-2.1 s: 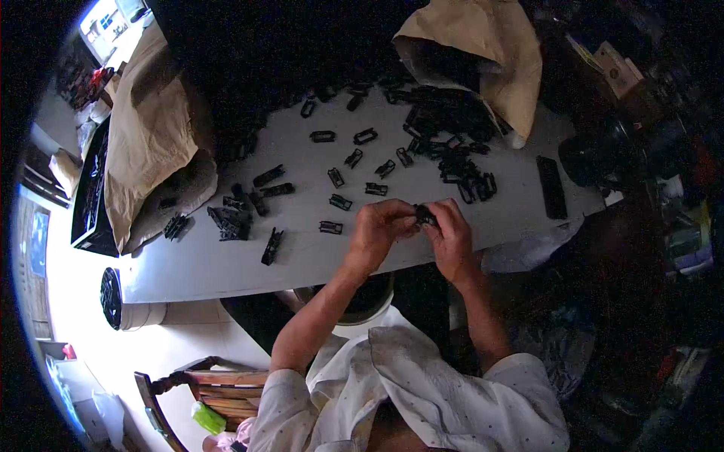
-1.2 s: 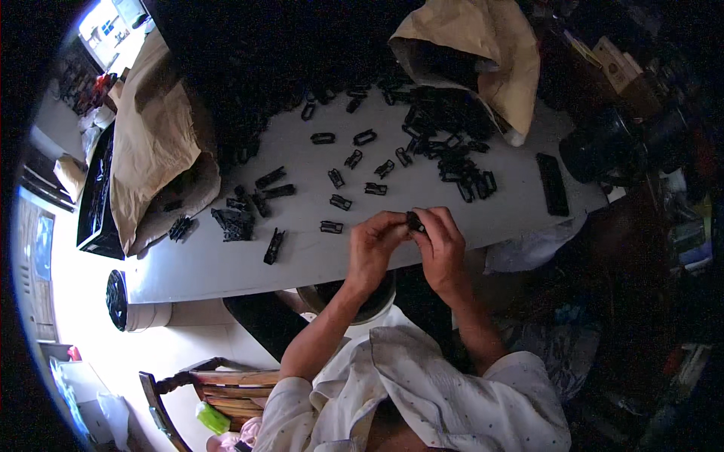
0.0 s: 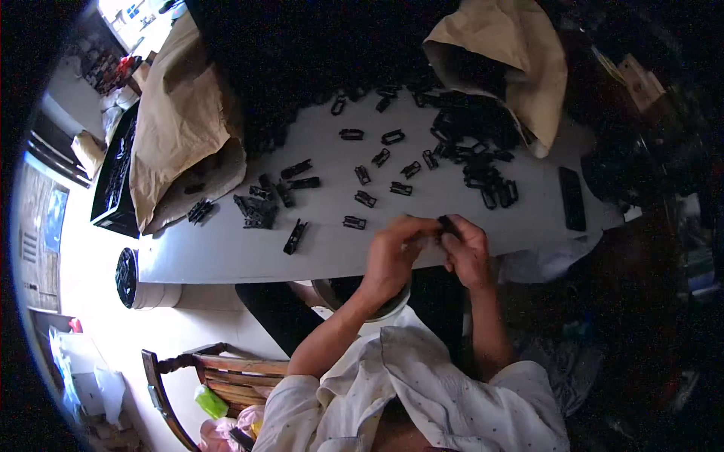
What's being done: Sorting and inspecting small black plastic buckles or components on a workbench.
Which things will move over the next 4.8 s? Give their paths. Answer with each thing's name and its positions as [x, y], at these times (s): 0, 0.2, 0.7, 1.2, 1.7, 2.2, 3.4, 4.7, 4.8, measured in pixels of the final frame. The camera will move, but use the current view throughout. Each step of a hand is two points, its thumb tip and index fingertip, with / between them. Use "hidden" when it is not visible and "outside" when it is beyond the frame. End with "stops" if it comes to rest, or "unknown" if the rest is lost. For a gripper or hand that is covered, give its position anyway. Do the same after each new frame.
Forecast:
black plastic buckle: [448, 226] [436, 233] [422, 234] [438, 235] [417, 230] [387, 250] [384, 297] hidden hidden
long black plastic clip: [303, 183] [303, 183] [303, 183] [330, 198] [362, 215] [371, 250] [371, 297] hidden hidden
left hand: [427, 244]/[437, 229] [420, 231]/[423, 213] [412, 235]/[416, 221] [325, 190]/[331, 177] [357, 222]/[357, 206] [364, 245]/[374, 234] [376, 300]/[378, 288] [408, 261]/[410, 253] [397, 255]/[398, 246]
right hand: [442, 234]/[436, 229] [448, 234]/[426, 235] [419, 244]/[412, 237] [446, 240]/[432, 235] [418, 247]/[417, 227] [400, 263]/[397, 240] [385, 302]/[391, 293] [415, 267]/[414, 245] [416, 253]/[419, 235]

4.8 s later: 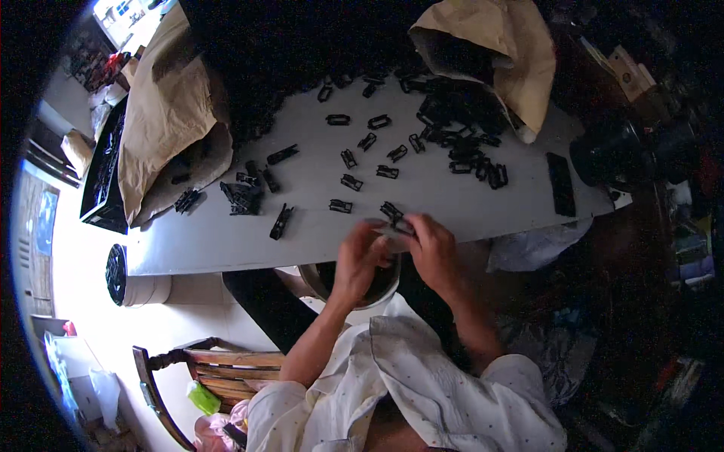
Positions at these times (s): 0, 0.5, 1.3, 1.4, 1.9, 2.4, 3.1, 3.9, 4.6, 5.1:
long black plastic clip: [281, 221] [280, 220] [327, 245] [330, 248] [340, 252] hidden hidden hidden hidden hidden
small black slotted insert: [391, 210] [390, 206] [354, 236] [350, 244] [354, 250] hidden hidden hidden hidden hidden
black oval plastic frame: [402, 226] [394, 209] [363, 234] [358, 242] [361, 248] hidden hidden hidden hidden hidden
small black slotted insert: [340, 206] [340, 206] [340, 206] [340, 206] [340, 206] [340, 206] [340, 206] [340, 206] [339, 201] [318, 233]
black oval plastic frame: hidden hidden hidden hidden hidden hidden hidden [391, 200] [345, 200] [325, 232]
long black plastic clip: hidden hidden hidden hidden hidden hidden hidden hidden [294, 227] [315, 233]
left hand: [385, 239]/[386, 229] [283, 231]/[269, 218] [317, 233]/[337, 237] [322, 234]/[342, 238] [334, 239]/[349, 243] [357, 263]/[350, 241] [355, 280]/[355, 274] [252, 216]/[252, 194] [274, 219]/[284, 216] [302, 222]/[314, 221]
right hand: [404, 237]/[408, 218] [395, 221]/[402, 206] [366, 241]/[364, 224] [365, 251]/[359, 231] [370, 257]/[363, 237] [362, 272]/[358, 253] [433, 209]/[433, 198] [393, 208]/[396, 187] [354, 204]/[349, 189] [336, 239]/[327, 224]

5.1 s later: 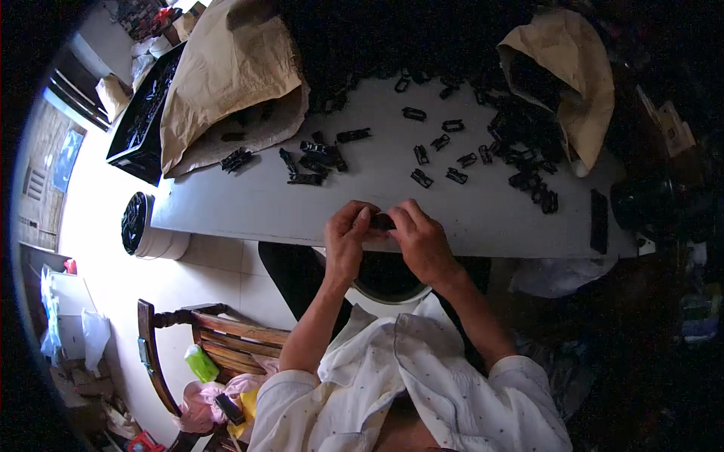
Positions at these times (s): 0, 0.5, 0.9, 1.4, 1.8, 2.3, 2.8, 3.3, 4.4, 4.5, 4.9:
long black plastic clip: [377, 220] [374, 230] [390, 259] hidden hidden hidden hidden hidden hidden hidden hidden
small black slotted insert: [421, 177] [421, 177] [421, 177] [421, 177] [421, 177] [421, 177] [421, 177] [419, 175] [418, 203] [418, 203] [416, 211]
black oval plastic frame: hidden hidden hidden hidden [512, 173] [492, 199] [439, 215] [420, 175] [421, 203] [421, 204] [419, 212]
long black plastic clip: [353, 134] [353, 134] [353, 134] [353, 134] [353, 134] [353, 134] [353, 134] [353, 134] [400, 202] [400, 203] [406, 210]
left hand: [367, 207]/[377, 208] [386, 235]/[387, 220] [389, 264]/[393, 252] [387, 279]/[395, 266] [393, 282]/[401, 272] [413, 272]/[421, 263] [429, 219]/[430, 217] [301, 174]/[305, 167] [394, 180]/[407, 191] [393, 182]/[407, 191] [400, 196]/[411, 196]
right hand: [395, 231]/[392, 214] [391, 242]/[390, 228] [397, 263]/[406, 247] [524, 175]/[522, 165] [508, 178]/[513, 168] [498, 195]/[491, 183] [439, 222]/[443, 204] [422, 185]/[428, 178] [424, 214]/[425, 193] [424, 215]/[425, 194] [425, 225]/[425, 206]

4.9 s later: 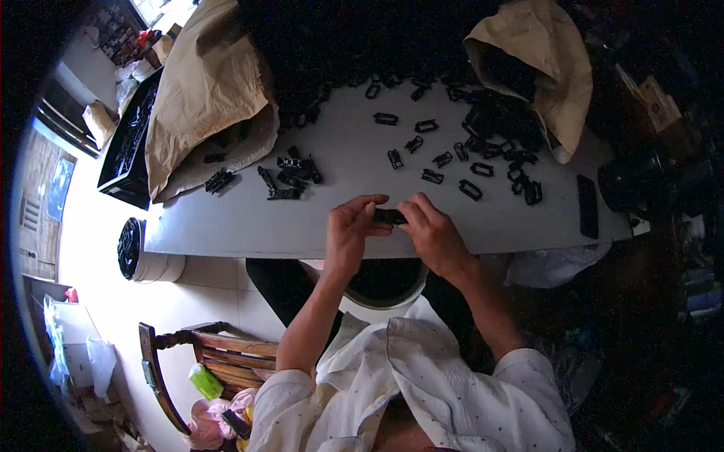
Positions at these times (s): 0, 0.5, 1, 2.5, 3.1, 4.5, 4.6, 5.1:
small black slotted insert: [393, 216] [395, 238] hidden hidden hidden hidden hidden hidden
black oval plastic frame: [396, 216] [397, 238] hidden hidden hidden hidden hidden hidden
long black plastic clip: [382, 216] [383, 235] hidden hidden hidden hidden hidden hidden
small black slotted insert: [432, 176] [432, 176] [432, 176] [429, 179] [412, 197] hidden hidden hidden
black oval plastic frame: [469, 190] [469, 190] [469, 190] [430, 179] [414, 197] hidden hidden hidden
long black plastic clip: hidden hidden hidden [311, 173] [379, 203] [378, 267] hidden hidden
black oval plastic frame: [482, 169] [482, 169] [482, 169] [482, 169] [482, 169] [482, 169] [482, 169] [452, 197]
left hand: [374, 202]/[387, 201] [389, 236]/[392, 222] [386, 279]/[389, 273] [315, 188]/[318, 181] [374, 209]/[377, 191] [390, 272]/[392, 267] [391, 281]/[392, 272] [405, 257]/[408, 245]
right hand: [405, 229]/[401, 209] [398, 246]/[402, 230] [457, 209]/[463, 194] [435, 188]/[437, 172] [412, 210]/[413, 191] [411, 259]/[412, 248] [454, 211]/[457, 199] [458, 202]/[452, 190]

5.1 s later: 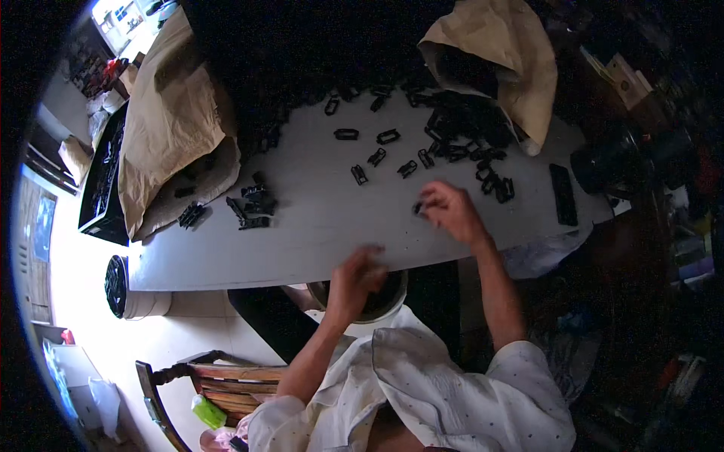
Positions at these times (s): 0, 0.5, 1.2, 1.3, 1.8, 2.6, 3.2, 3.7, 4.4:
black oval plastic frame: [421, 207] [414, 173] [411, 172] [411, 172] [411, 182] [418, 197] [373, 229] [365, 242] [375, 284]
small black slotted insert: [407, 168] [407, 168] [409, 174] [409, 174] [409, 183] [416, 197] [370, 228] [364, 241] [372, 284]
long black plastic clip: hidden hidden hidden hidden hidden [292, 167] [347, 232] [357, 240] [357, 284]
left hand: [381, 271]/[382, 259] [380, 214]/[379, 202] [354, 234]/[359, 229] [354, 234]/[359, 229] [334, 227]/[337, 221] [296, 174]/[285, 157] [354, 238]/[354, 222] [358, 244]/[359, 226] [364, 290]/[365, 281]
right hand: [429, 210]/[422, 198] [423, 183]/[416, 166] [421, 177]/[414, 164] [420, 178]/[413, 163] [420, 188]/[417, 176] [422, 205]/[427, 189] [384, 235]/[378, 218] [381, 248]/[377, 235] [382, 280]/[386, 269]

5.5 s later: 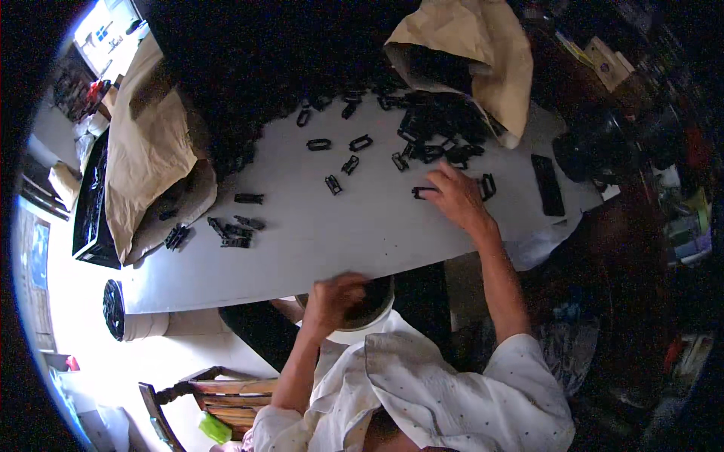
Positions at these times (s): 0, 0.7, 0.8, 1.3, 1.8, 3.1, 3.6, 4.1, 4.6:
small black slotted insert: [334, 184] [334, 184] [334, 184] [323, 189] [319, 189] [329, 235] [337, 236] [341, 243] [355, 260]
black oval plastic frame: [424, 192] [367, 190] [360, 188] [337, 186] [336, 186] [342, 227] [347, 230] [348, 237] [359, 253]
long black plastic clip: [249, 198] [249, 198] [249, 198] [249, 198] [254, 196] [327, 229] [334, 231] [339, 239] [341, 257]
left hand: [357, 289]/[360, 276] [336, 200]/[326, 177] [331, 210]/[320, 186] [246, 211]/[240, 200] [242, 202]/[242, 194] [319, 224]/[325, 217] [325, 223]/[333, 219] [337, 240]/[339, 225] [347, 259]/[348, 245]
right hand: [429, 192]/[431, 179] [368, 197]/[373, 184] [360, 197]/[367, 182] [340, 196]/[348, 185] [340, 196]/[346, 184] [354, 237]/[346, 221] [356, 240]/[353, 224] [359, 245]/[351, 231] [354, 266]/[357, 249]

